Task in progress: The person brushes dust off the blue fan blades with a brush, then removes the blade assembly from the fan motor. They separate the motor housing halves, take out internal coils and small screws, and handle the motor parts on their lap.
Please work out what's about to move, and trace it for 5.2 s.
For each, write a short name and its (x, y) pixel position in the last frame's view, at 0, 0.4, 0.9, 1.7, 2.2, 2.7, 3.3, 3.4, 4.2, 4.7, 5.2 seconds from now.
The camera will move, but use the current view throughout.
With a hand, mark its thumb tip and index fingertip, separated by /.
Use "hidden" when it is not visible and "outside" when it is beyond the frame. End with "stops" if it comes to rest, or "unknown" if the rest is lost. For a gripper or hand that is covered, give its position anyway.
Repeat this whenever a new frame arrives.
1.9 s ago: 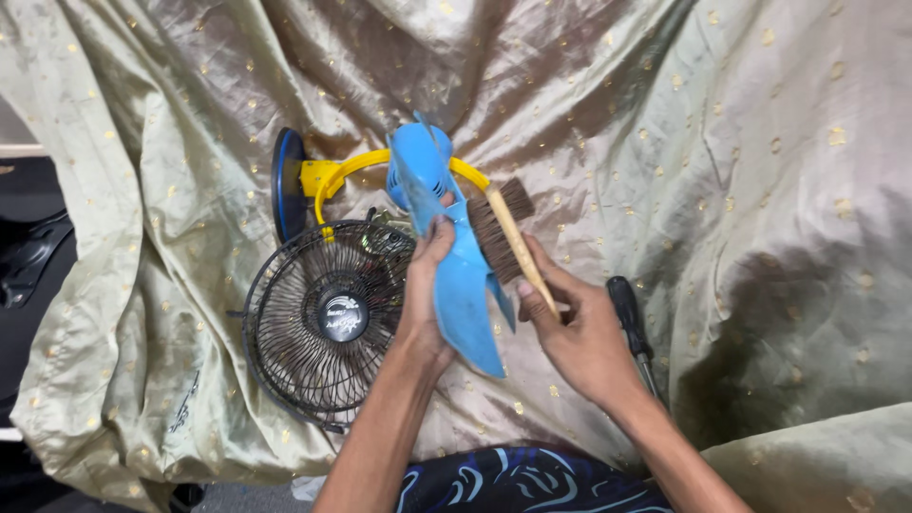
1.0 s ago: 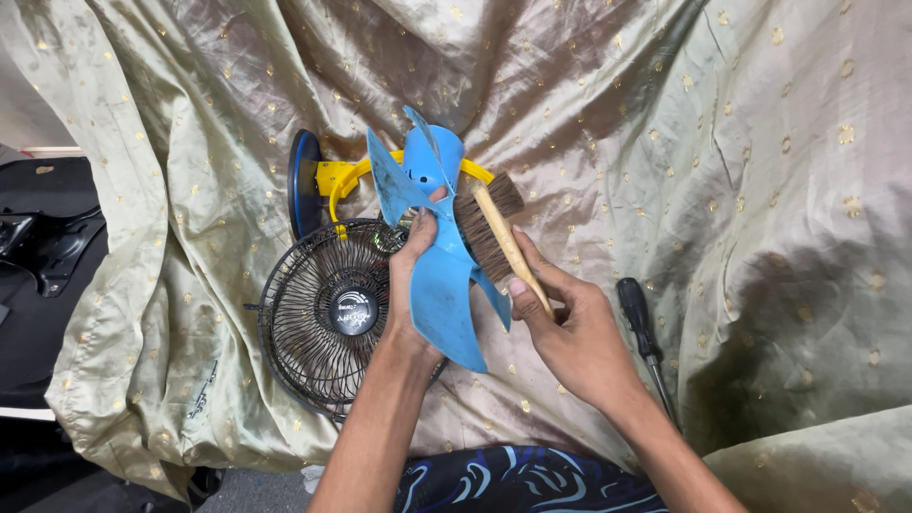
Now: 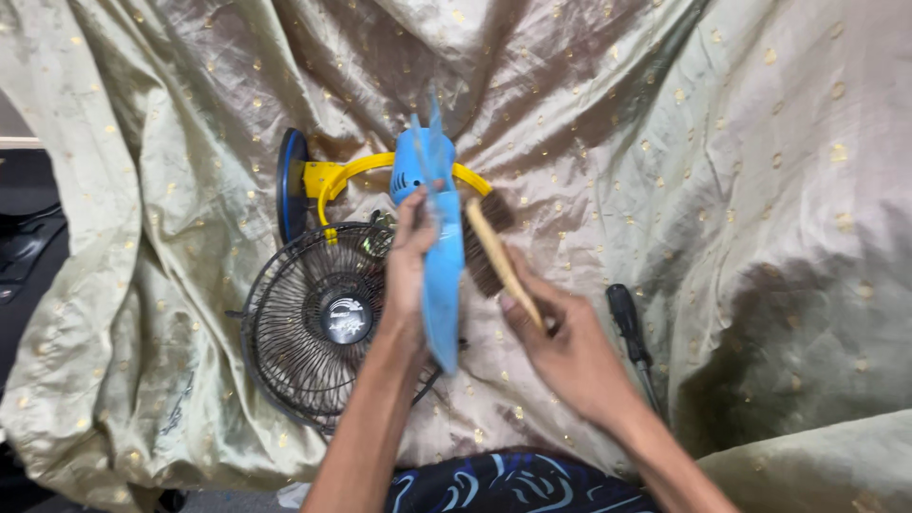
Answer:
blue plastic fan blade: (445, 242) (425, 250) (474, 212) (493, 205) (477, 198) (553, 157) (513, 181) (522, 186) (475, 179) (519, 141) (488, 181)
wooden-handled brush: (497, 259) (481, 280) (507, 336) (515, 353) (522, 300) (592, 253) (574, 228) (580, 225) (539, 229) (554, 218) (549, 214)
left hand: (433, 215)/(431, 184) (424, 222)/(423, 194) (468, 230)/(458, 189) (492, 227)/(496, 188) (491, 204)/(493, 140) (548, 167)/(536, 146) (518, 179)/(502, 158) (518, 171)/(509, 160) (475, 153)/(486, 140) (512, 140)/(497, 125) (495, 140)/(500, 130)
right hand: (498, 309)/(492, 254) (494, 334)/(494, 282) (504, 307)/(485, 326) (524, 356)/(509, 349) (521, 312)/(507, 313) (592, 237)/(564, 222) (578, 228)/(555, 231) (575, 231)/(556, 236) (541, 245)/(530, 219) (540, 205)/(525, 198) (550, 225)/(531, 206)

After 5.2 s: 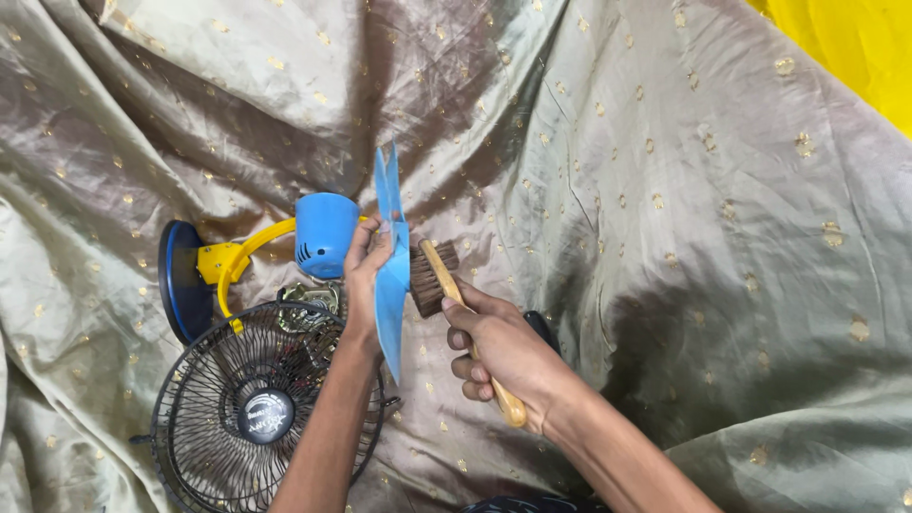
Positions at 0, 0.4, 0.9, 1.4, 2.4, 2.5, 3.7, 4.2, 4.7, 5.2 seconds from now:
blue plastic fan blade: (395, 264) (379, 247) (319, 246) (305, 259) (279, 281) (300, 283) (438, 226) (456, 233) stops
wooden-handled brush: (450, 296) (455, 285) (372, 263) (351, 257) (303, 352) (351, 309) (519, 279) (503, 334) (455, 324) (455, 324)
left hand: (392, 227)/(396, 212) (375, 217)/(381, 197) (293, 200)/(330, 192) (258, 203)/(297, 187) (237, 248)/(282, 240) (260, 262)/(276, 263) (330, 322)/(314, 304) (321, 438)/(267, 420) (182, 477)/(212, 490) (194, 458)/(226, 476)
right hand: (451, 310)/(434, 289) (454, 302)/(435, 276) (403, 313)/(384, 221) (368, 291)/(350, 191) (372, 391)/(337, 313) (396, 355)/(374, 282) (496, 279)/(524, 253) (497, 359)/(523, 308) (367, 373)/(402, 331) (345, 375)/(360, 375)

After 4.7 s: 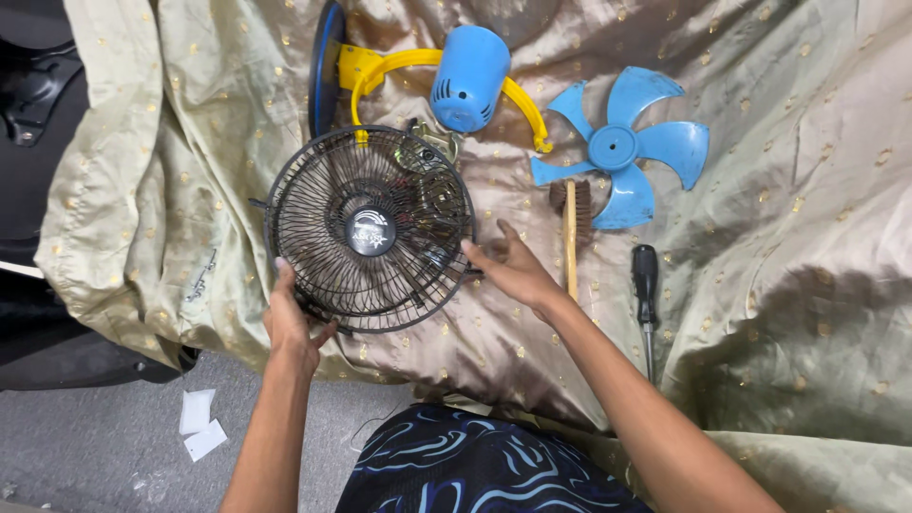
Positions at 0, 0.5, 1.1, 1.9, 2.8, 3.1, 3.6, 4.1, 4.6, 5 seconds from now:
black wire fan grille: (370, 229) (370, 232) (505, 216) (611, 229) (603, 230) stops
metal rotor with shaft: hidden (436, 256) (436, 256) (445, 246) (477, 268) (483, 266) (490, 284) (499, 299) (456, 271) (442, 268)
stator with red copper coils: hidden hidden (400, 203) (400, 203) (400, 203) (400, 203) (407, 219) (398, 254) (420, 261) (422, 267)
left hand: (281, 264)/(296, 286) (294, 253)/(310, 280) (425, 239)/(415, 251) (452, 259)/(447, 237) (475, 316)/(484, 297) (440, 275)/(433, 238) (428, 250)/(392, 194) (373, 235)/(404, 253) (411, 251)/(429, 256) (413, 263)/(429, 264)
right hand: (464, 244)/(502, 219) (445, 237)/(453, 243) (606, 262)/(604, 253) (663, 289)/(669, 289) (498, 294)/(509, 269) (474, 295)/(499, 256) (490, 302)/(496, 284) (521, 305)/(497, 309) (470, 274)/(464, 258) (446, 274)/(449, 272)

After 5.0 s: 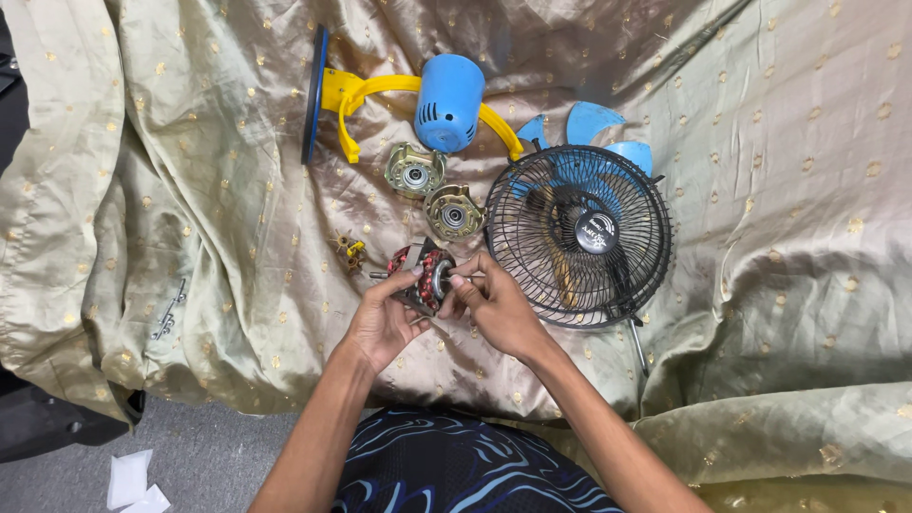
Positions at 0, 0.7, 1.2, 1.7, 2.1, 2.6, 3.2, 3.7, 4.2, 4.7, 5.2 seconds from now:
metal rotor with shaft: (440, 276) (416, 277) (430, 279) (490, 256) (529, 246) (512, 247) (491, 252) (503, 263) (510, 253) (493, 256) (486, 261)
stator with red copper coils: (422, 276) (425, 279) (439, 279) (501, 271) (536, 266) (521, 268) (501, 268) (517, 285) (527, 277) (512, 281) (506, 287)
brass-coloured front motor housing half: (453, 214) (453, 214) (453, 214) (453, 214) (453, 214) (453, 214) (453, 214) (453, 214) (463, 195) (471, 193) (477, 203)
brass-coloured rear motor housing half: (415, 171) (415, 171) (415, 171) (415, 171) (411, 170) (408, 166) (452, 188) (383, 188) (391, 202) stops
left hand: (415, 273)/(426, 274) (388, 250)/(419, 239) (404, 259)/(432, 258) (479, 239)/(485, 232) (401, 176)/(393, 194) (404, 204)/(391, 198) (458, 195)/(416, 172) (383, 198)/(386, 205) (453, 227)/(432, 237) (450, 247)/(431, 238) (442, 267)/(425, 225)
right hand: (451, 280)/(451, 279) (449, 284)/(451, 287) (464, 276)/(447, 284) (525, 237)/(494, 251) (568, 236)/(522, 248) (550, 236)/(509, 251) (527, 230)/(486, 249) (540, 248)/(508, 267) (551, 239)/(520, 259) (533, 240)/(508, 263) (525, 247)/(499, 274)

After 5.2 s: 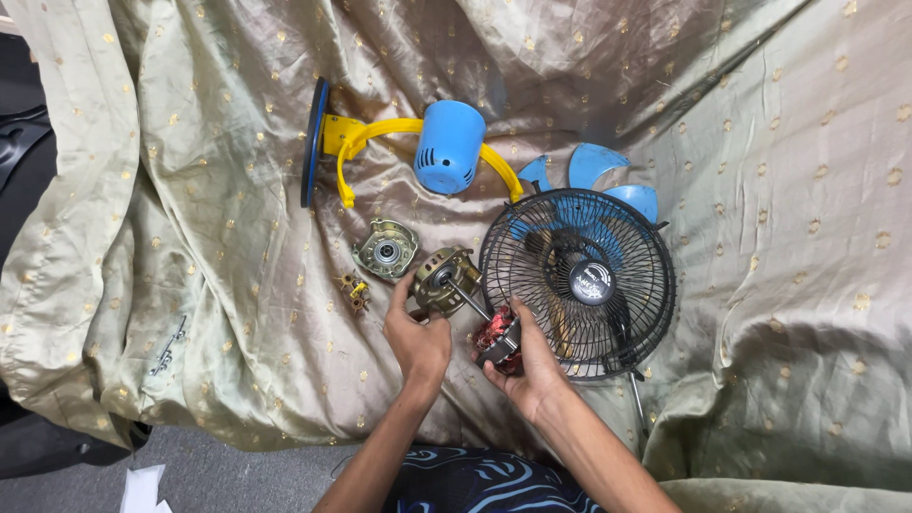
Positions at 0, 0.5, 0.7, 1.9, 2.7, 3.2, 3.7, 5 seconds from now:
metal rotor with shaft: (479, 311) (483, 305) (481, 300) (330, 338) (295, 298) (294, 292) (306, 292) (331, 266)
stator with red copper coils: (497, 339) (501, 334) (516, 316) (414, 334) (386, 291) (382, 289) (391, 287) (396, 269)
brass-coloured front motor housing half: (445, 281) (457, 278) (455, 277) (375, 351) (334, 301) (330, 291) (343, 290) (352, 265)
left hand: (434, 316)/(419, 272) (443, 314)/(436, 273) (435, 313)/(426, 282) (369, 300)/(398, 280) (329, 264)/(376, 277) (332, 266)/(367, 258) (337, 264)/(379, 271) (355, 235)/(394, 242)
right hand: (518, 298)/(491, 324) (516, 289)/(494, 316) (509, 286)/(516, 295) (411, 276)/(394, 330) (410, 265)/(392, 259) (393, 256)/(390, 247) (408, 250)/(395, 261) (406, 227)/(401, 240)

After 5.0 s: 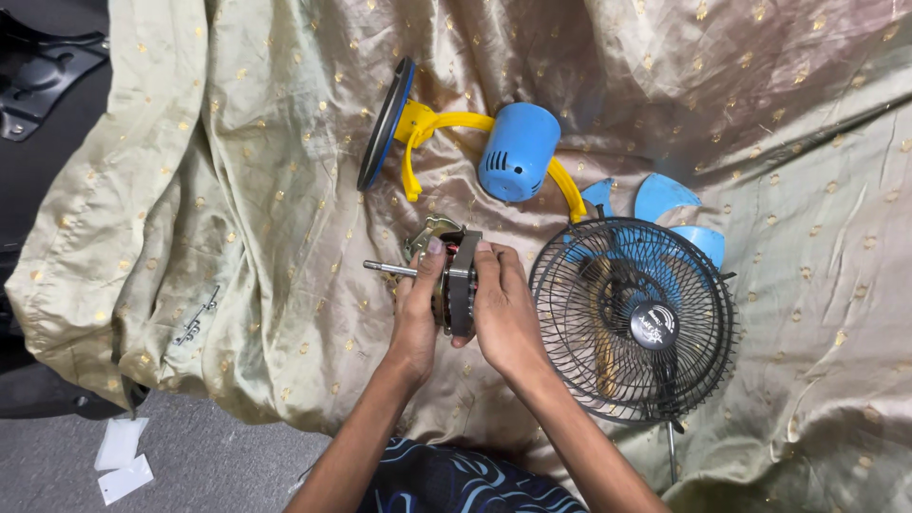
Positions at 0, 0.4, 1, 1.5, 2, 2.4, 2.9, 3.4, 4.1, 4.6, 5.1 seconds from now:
metal rotor with shaft: (395, 268) (404, 256) (400, 248) (385, 274) (357, 292) (353, 285) (341, 300) (329, 302) (358, 317) (362, 341) (361, 330)
stator with red copper coils: (463, 282) (472, 272) (473, 268) (454, 275) (424, 293) (419, 281) (408, 289) (402, 286) (430, 312) (440, 348) (446, 339)
brass-coloured front motor housing half: (440, 281) (447, 260) (450, 256) (428, 268) (393, 285) (391, 275) (381, 284) (374, 283) (404, 306) (413, 341) (416, 333)
brass-coloured rear motor housing half: (432, 239) (432, 239) (432, 239) (436, 242) (441, 245) (453, 260) (453, 288) (436, 274) (471, 309) (473, 339) (473, 336)
left hand: (431, 241)/(462, 251) (448, 242)/(466, 231) (459, 234)/(471, 231) (469, 284)/(466, 271) (435, 306)/(433, 282) (431, 288)/(418, 262) (417, 276)/(407, 267) (421, 282)/(392, 257) (448, 319)/(427, 290) (457, 364)/(421, 308) (462, 370)/(425, 299)
right hand: (486, 241)/(469, 251) (497, 238)/(487, 237) (498, 235)/(486, 228) (469, 239)/(454, 250) (458, 233)/(470, 219) (470, 262)/(481, 259) (445, 328)/(474, 260) (430, 321)/(428, 274) (467, 363)/(465, 271) (461, 405)/(465, 298) (459, 397)/(464, 299)

